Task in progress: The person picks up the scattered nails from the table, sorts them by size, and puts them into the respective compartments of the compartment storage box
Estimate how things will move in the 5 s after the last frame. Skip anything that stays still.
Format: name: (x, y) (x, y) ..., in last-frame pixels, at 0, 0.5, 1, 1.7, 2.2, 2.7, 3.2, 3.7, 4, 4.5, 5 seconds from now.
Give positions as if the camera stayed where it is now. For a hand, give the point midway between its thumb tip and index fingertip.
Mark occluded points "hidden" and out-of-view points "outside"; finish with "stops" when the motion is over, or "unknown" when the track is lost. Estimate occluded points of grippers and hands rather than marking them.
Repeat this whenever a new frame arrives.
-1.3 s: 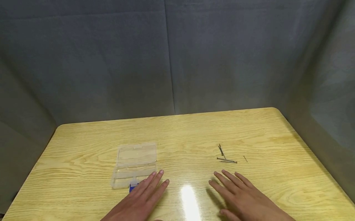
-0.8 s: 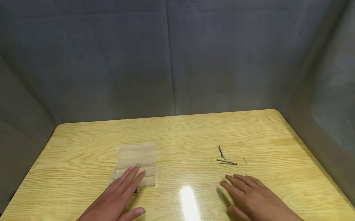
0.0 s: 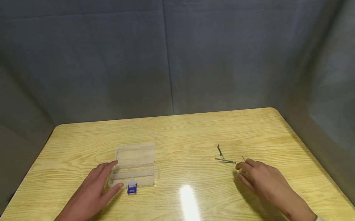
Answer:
long dark metal nail: (228, 162) (228, 162) (228, 162) (226, 162) (227, 161) (227, 167) (213, 166) (196, 167) (189, 160) (170, 159) (157, 159)
right hand: (234, 170) (235, 164) (233, 162) (231, 162) (232, 162) (232, 161) (218, 158) (202, 158) (196, 160) (179, 161) (166, 160)

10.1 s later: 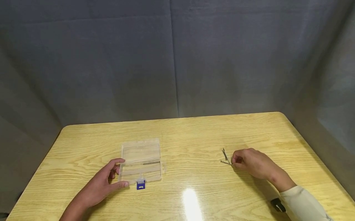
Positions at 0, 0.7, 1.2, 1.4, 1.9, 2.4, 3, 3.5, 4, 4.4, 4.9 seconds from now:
long dark metal nail: (229, 164) (229, 164) (229, 164) (227, 166) (217, 164) (206, 163) (189, 160) (177, 160) (167, 161) (160, 161) (151, 160)
right hand: (230, 162) (231, 163) (231, 163) (228, 164) (219, 162) (210, 160) (193, 157) (182, 157) (173, 158) (166, 158) (157, 157)

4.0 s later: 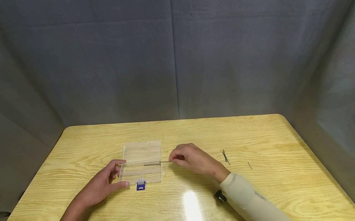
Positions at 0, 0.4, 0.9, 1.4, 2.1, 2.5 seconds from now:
long dark metal nail: (168, 161) (161, 162) (151, 161) (145, 162) (149, 168) (149, 168)
right hand: (173, 159) (167, 159) (157, 158) (152, 158) (156, 159) (161, 159)

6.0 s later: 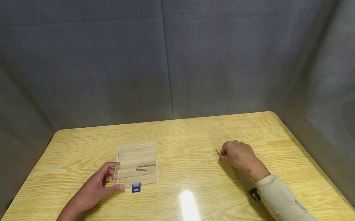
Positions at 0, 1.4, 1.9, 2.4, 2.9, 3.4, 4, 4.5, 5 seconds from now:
medium dark metal nail: (220, 155) (214, 155) (199, 158) (182, 161) (168, 162) (151, 167) (136, 172) (129, 174) (121, 175)
right hand: (220, 156) (213, 155) (201, 158) (187, 160) (172, 161) (159, 165) (144, 169) (137, 170) (129, 170)

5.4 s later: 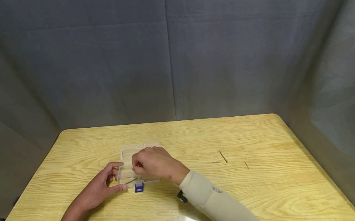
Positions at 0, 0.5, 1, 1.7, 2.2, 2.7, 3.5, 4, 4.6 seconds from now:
right hand: (140, 166) (159, 162) (169, 160) (196, 154) (210, 153) (220, 155) (224, 159) stops

